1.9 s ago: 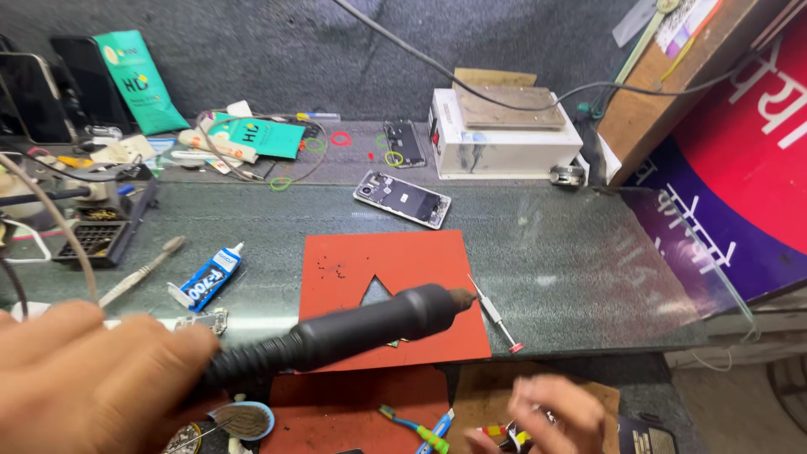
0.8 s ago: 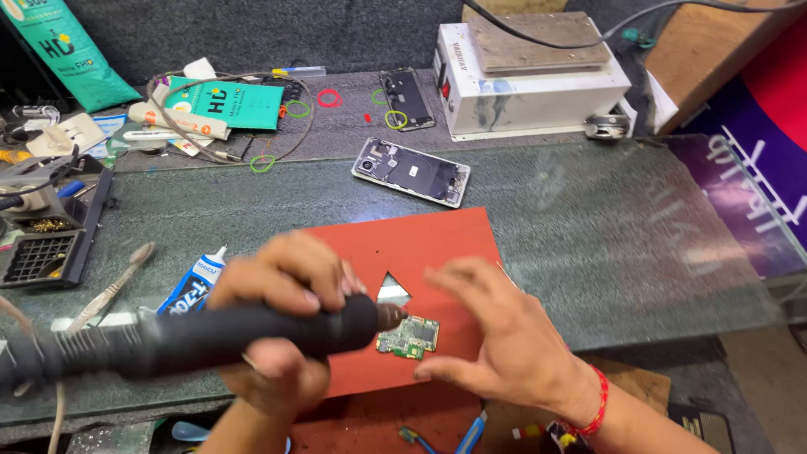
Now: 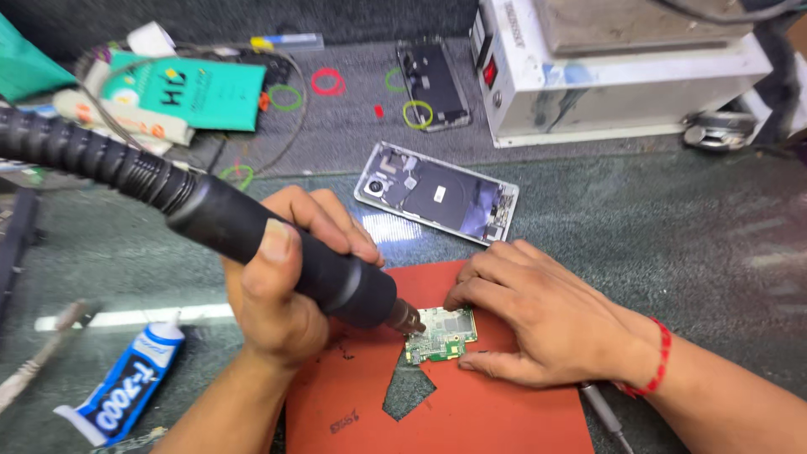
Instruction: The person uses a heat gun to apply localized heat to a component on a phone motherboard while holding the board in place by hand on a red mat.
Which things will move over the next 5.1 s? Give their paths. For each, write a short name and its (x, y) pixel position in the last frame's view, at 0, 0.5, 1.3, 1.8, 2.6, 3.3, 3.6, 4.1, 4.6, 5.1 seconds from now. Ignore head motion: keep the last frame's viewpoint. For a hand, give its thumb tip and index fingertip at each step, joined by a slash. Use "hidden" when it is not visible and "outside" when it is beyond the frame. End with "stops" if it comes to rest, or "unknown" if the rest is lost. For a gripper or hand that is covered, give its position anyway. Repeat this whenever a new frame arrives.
black heat gun: (284, 259) (297, 240) (302, 235) (331, 214) (322, 260) (339, 280) (327, 269) (331, 290) (349, 301) (355, 314)
green phone motherboard: (441, 333) (444, 322) (446, 312) (444, 311) (458, 320) (461, 316) stops
left hand: (285, 233)/(336, 249) (340, 222)/(361, 239) (341, 217)/(366, 221) (369, 195)/(383, 231) (391, 254)/(385, 275) (403, 298)/(399, 292) (363, 265)/(382, 267) (396, 297)/(386, 279) (414, 321)/(396, 296) (440, 307)/(407, 287)
right hand: (470, 369)/(457, 314) (464, 359)/(456, 297) (473, 345)/(454, 291) (468, 341)/(453, 280) (478, 350)/(469, 291) stops

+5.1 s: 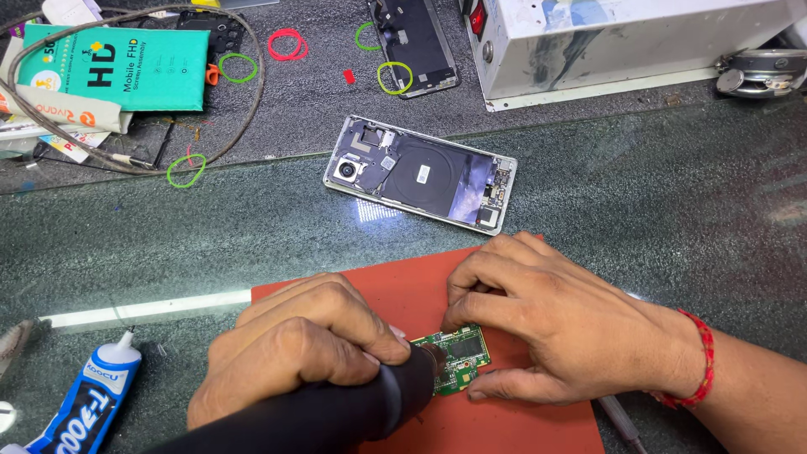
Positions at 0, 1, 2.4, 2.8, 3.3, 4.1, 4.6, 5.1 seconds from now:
black heat gun: (296, 424) (312, 428) (285, 416) (247, 398) (199, 373) (222, 395) (233, 407) (239, 425)
left hand: (407, 388)/(360, 373) (404, 400)/(355, 386) (362, 394)/(340, 371) (288, 442)/(346, 379) (247, 384)/(306, 346) (319, 380)/(312, 351) (329, 413)/(318, 367) (345, 426)/(321, 379)

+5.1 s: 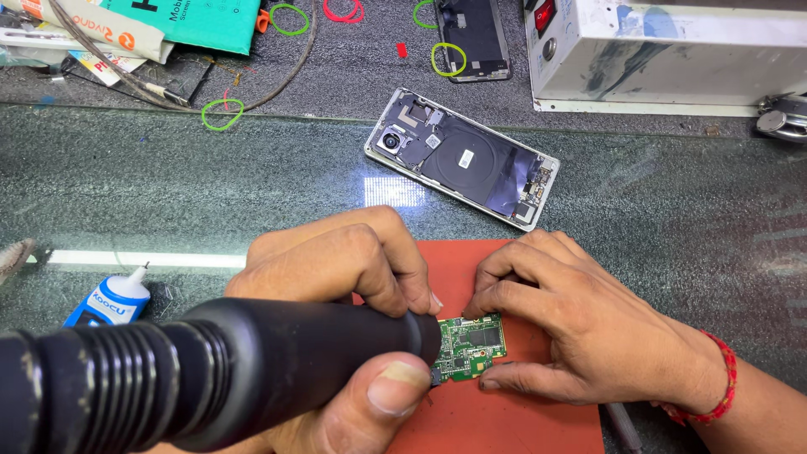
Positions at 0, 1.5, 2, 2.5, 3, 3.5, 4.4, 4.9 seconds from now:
black heat gun: (315, 359) (322, 372) (318, 360) (312, 377) (318, 361) (315, 357) (318, 361) (312, 363)
left hand: (454, 369)/(378, 332) (428, 395)/(377, 332) (456, 364)/(384, 331) (417, 405)/(382, 335) (425, 400)/(381, 342) (406, 397)/(378, 336) (407, 405)/(376, 334) (414, 409)/(373, 339)

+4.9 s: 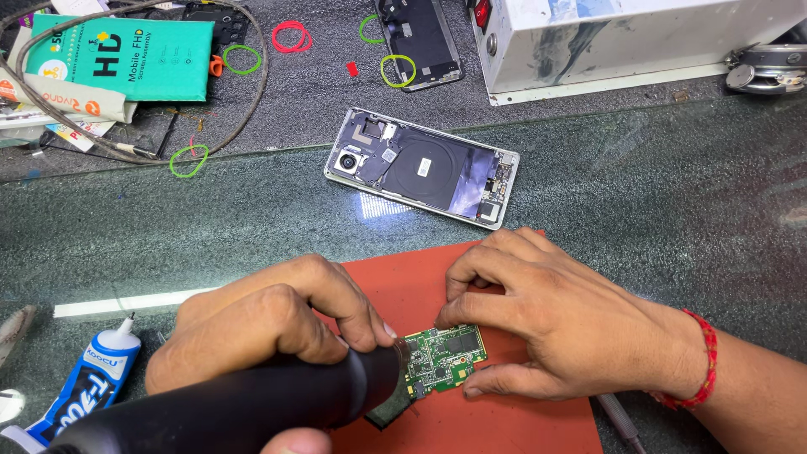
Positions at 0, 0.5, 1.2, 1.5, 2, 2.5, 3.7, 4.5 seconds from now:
black heat gun: (246, 406) (265, 412) (247, 416) (264, 418) (257, 426) (256, 434) (215, 410) (211, 411)
green phone motherboard: (445, 359) (446, 359) (445, 345) stops
left hand: (334, 442)/(324, 369) (352, 450)/(338, 365) (329, 446)/(328, 366) outside/(337, 364) outside/(333, 370) outside/(337, 368) (344, 407)/(326, 359) (297, 431)/(326, 346)
right hand: (473, 402)/(447, 329) (473, 402)/(447, 329) (468, 384)/(454, 317) (469, 383)/(454, 316) (469, 386)/(456, 321) (469, 384)/(456, 320) (471, 380)/(455, 312) (472, 383)/(456, 310)

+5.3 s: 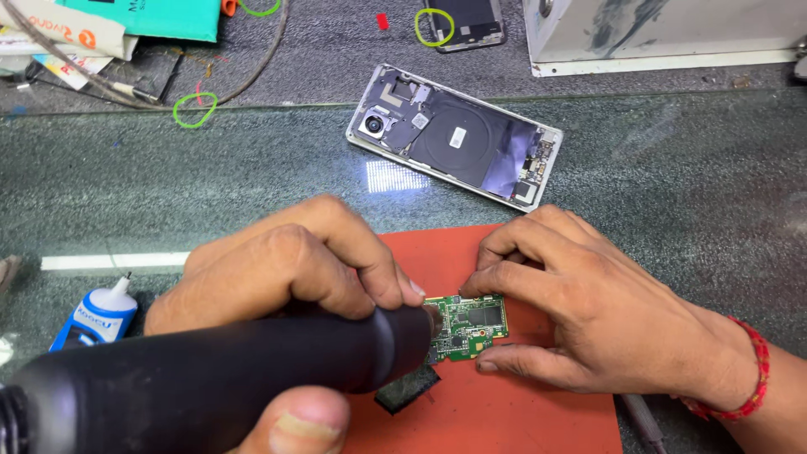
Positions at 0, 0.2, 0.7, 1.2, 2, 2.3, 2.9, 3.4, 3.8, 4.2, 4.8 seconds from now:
black heat gun: (227, 378) (220, 378) (225, 380) (242, 375) (198, 373) (193, 349) (207, 364) (224, 358) (215, 356) (207, 347) (198, 354)
left hand: (337, 404)/(353, 319) (352, 386)/(347, 316) (379, 392)/(340, 323) (359, 420)/(347, 328) (359, 365)/(340, 309) (327, 311)/(327, 310) (352, 322)/(327, 328) (364, 325)/(340, 325) (302, 347)/(332, 321) (270, 391)/(337, 319) (275, 367)/(330, 314)

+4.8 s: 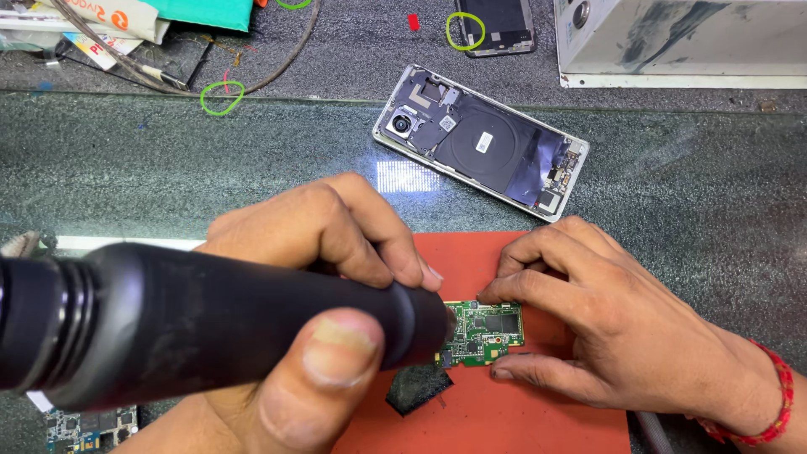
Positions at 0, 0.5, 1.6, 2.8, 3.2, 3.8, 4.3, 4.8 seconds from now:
black heat gun: (258, 324) (241, 319) (256, 339) (252, 348) (257, 357) (245, 352) stops
left hand: (361, 333)/(368, 300) (364, 300)/(355, 291) (433, 313)/(360, 314) (437, 337)/(364, 322) (431, 364)/(365, 317) (389, 365)/(362, 304) (406, 321)/(365, 306) (413, 329)/(358, 314)

